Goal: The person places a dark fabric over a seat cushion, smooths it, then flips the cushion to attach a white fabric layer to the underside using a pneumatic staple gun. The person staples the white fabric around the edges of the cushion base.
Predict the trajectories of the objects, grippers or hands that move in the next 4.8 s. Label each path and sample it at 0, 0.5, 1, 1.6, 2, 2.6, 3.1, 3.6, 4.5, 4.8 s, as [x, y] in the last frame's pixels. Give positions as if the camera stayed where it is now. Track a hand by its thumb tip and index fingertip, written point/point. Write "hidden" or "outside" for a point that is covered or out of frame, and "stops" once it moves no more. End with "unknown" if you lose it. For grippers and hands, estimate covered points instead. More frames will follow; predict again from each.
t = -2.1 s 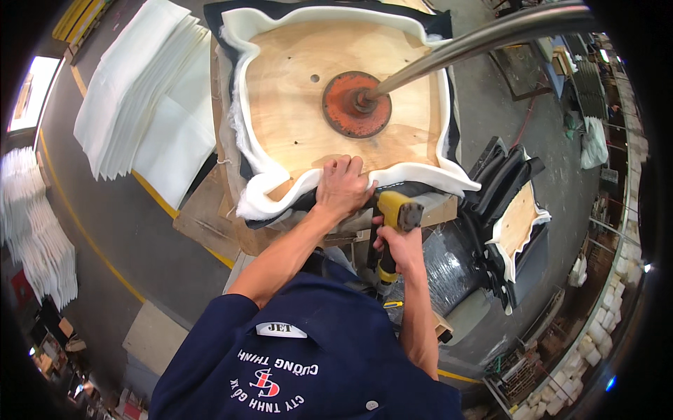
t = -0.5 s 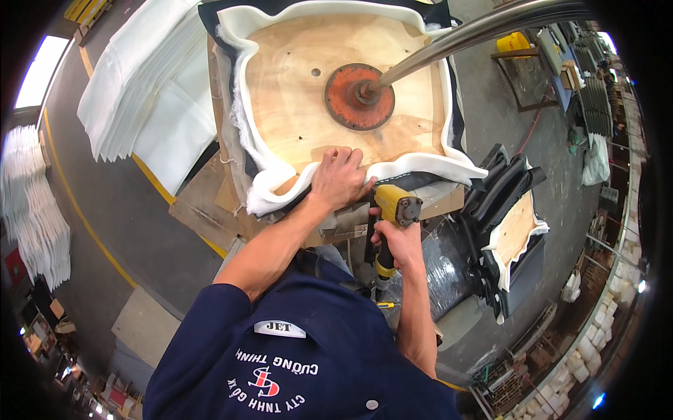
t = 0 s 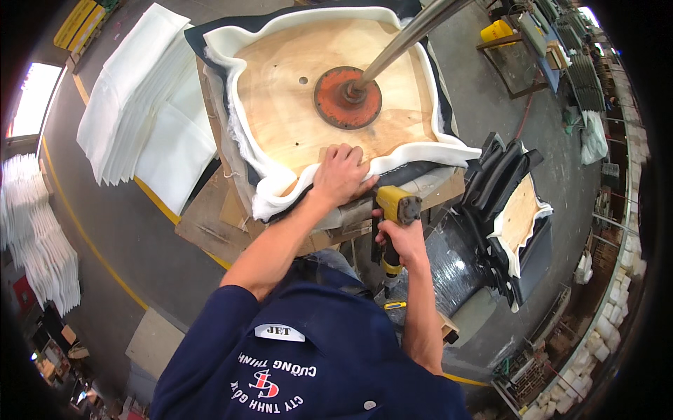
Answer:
yellow pneumatic staple gun: [396, 213] [399, 213] [395, 205] [405, 207] [387, 202] [387, 204] [394, 202] [384, 198] [396, 249] [386, 295]
left hand: [372, 177]/[361, 169] [367, 186]/[357, 173] [366, 182]/[357, 173] [370, 186]/[363, 146] [363, 189]/[366, 150] [362, 190]/[368, 147] [364, 190]/[367, 145] [362, 187]/[368, 146] [364, 181]/[369, 148] [373, 172]/[371, 140]
right hand: [382, 220]/[380, 206] [383, 223]/[383, 202] [380, 219]/[378, 201] [390, 215]/[388, 197] [375, 213]/[373, 198] [372, 217]/[372, 199] [377, 213]/[377, 196] [370, 211]/[369, 201] [379, 260]/[394, 227] [371, 304]/[393, 279]

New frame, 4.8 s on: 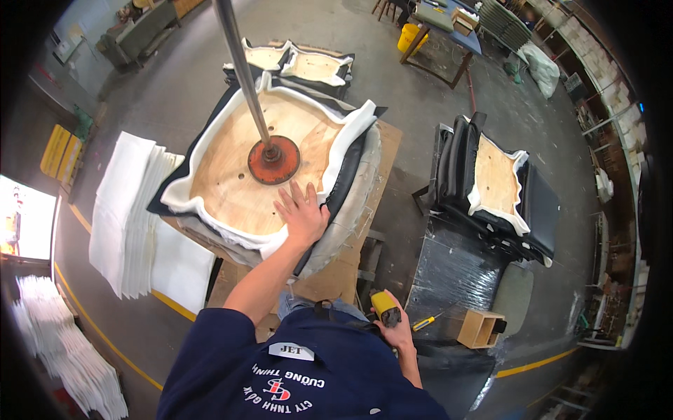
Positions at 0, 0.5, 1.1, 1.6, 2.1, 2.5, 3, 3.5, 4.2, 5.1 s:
yellow pneumatic staple gun: [385, 309] [372, 293] [354, 254] [352, 250] [342, 230] [336, 225] [335, 227] [329, 250] [320, 252] [303, 246]
left hand: [323, 209]/[309, 184] [291, 224]/[283, 204] [311, 230]/[307, 220] [322, 229]/[309, 223] [321, 223]/[309, 212] [317, 221]/[311, 210] [301, 223]/[292, 202] [274, 252]/[262, 241] [286, 249]/[278, 241] [279, 243]/[274, 232]
right hand: [374, 322]/[384, 291] [364, 307]/[370, 275] [343, 269]/[351, 235] [342, 268]/[349, 233] [332, 246]/[337, 218] [326, 241]/[327, 225] [326, 240]/[328, 217] [324, 263]/[332, 229] [309, 266]/[309, 251] [294, 258]/[296, 245]

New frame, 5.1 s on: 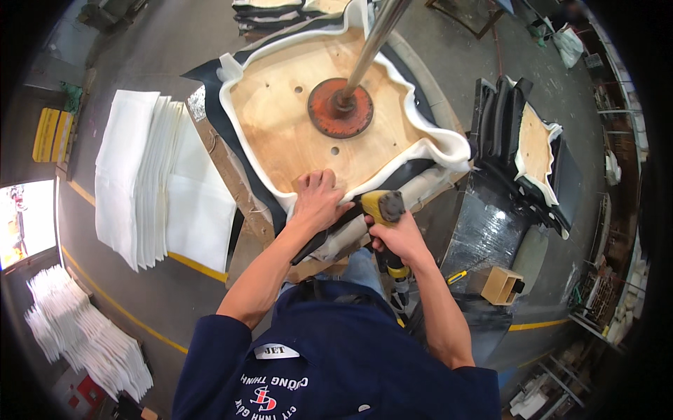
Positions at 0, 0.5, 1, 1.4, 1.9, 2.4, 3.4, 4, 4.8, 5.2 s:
yellow pneumatic staple gun: [383, 213] [423, 189] [413, 188] [427, 189] [413, 185] [409, 185] [402, 188] [406, 185] [399, 193] [395, 193]
left hand: [346, 206]/[341, 193] [376, 213]/[396, 192] [379, 214]/[396, 194] [381, 213]/[397, 192] [383, 212]/[396, 192] [386, 212]/[391, 193] [379, 222]/[385, 195] [384, 224]/[388, 196] [378, 223]/[381, 198] [378, 223]/[379, 198]
right hand: [375, 228]/[373, 211] [411, 199]/[408, 196] [400, 197]/[399, 192] [413, 202]/[409, 191] [403, 199]/[400, 194] [399, 199]/[398, 193] [389, 201]/[388, 198] [397, 199]/[395, 190] [390, 207]/[387, 203] [387, 210]/[386, 205]

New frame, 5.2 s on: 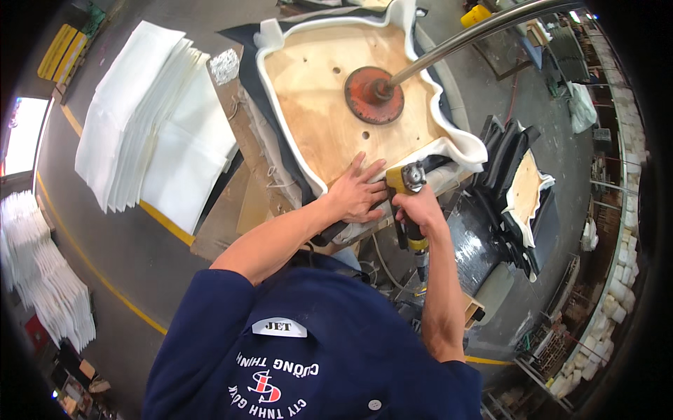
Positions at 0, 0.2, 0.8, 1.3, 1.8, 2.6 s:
yellow pneumatic staple gun: [406, 187] [408, 194] [404, 196] [394, 191] [417, 239] [420, 266]
plywood seat cushion with foam and dark fabric: [353, 103] [352, 102] [353, 103] [351, 107] [373, 123] [372, 119]
left hand: [380, 212]/[385, 190] [372, 221]/[382, 194] [369, 228]/[378, 197] [368, 224]/[376, 196] [314, 212]/[326, 179] [357, 198]/[361, 187]
right hand: [395, 201]/[394, 196] [397, 203]/[393, 196] [393, 208]/[389, 197] [387, 206]/[386, 189] [406, 247]/[429, 220] [408, 273]/[430, 245]

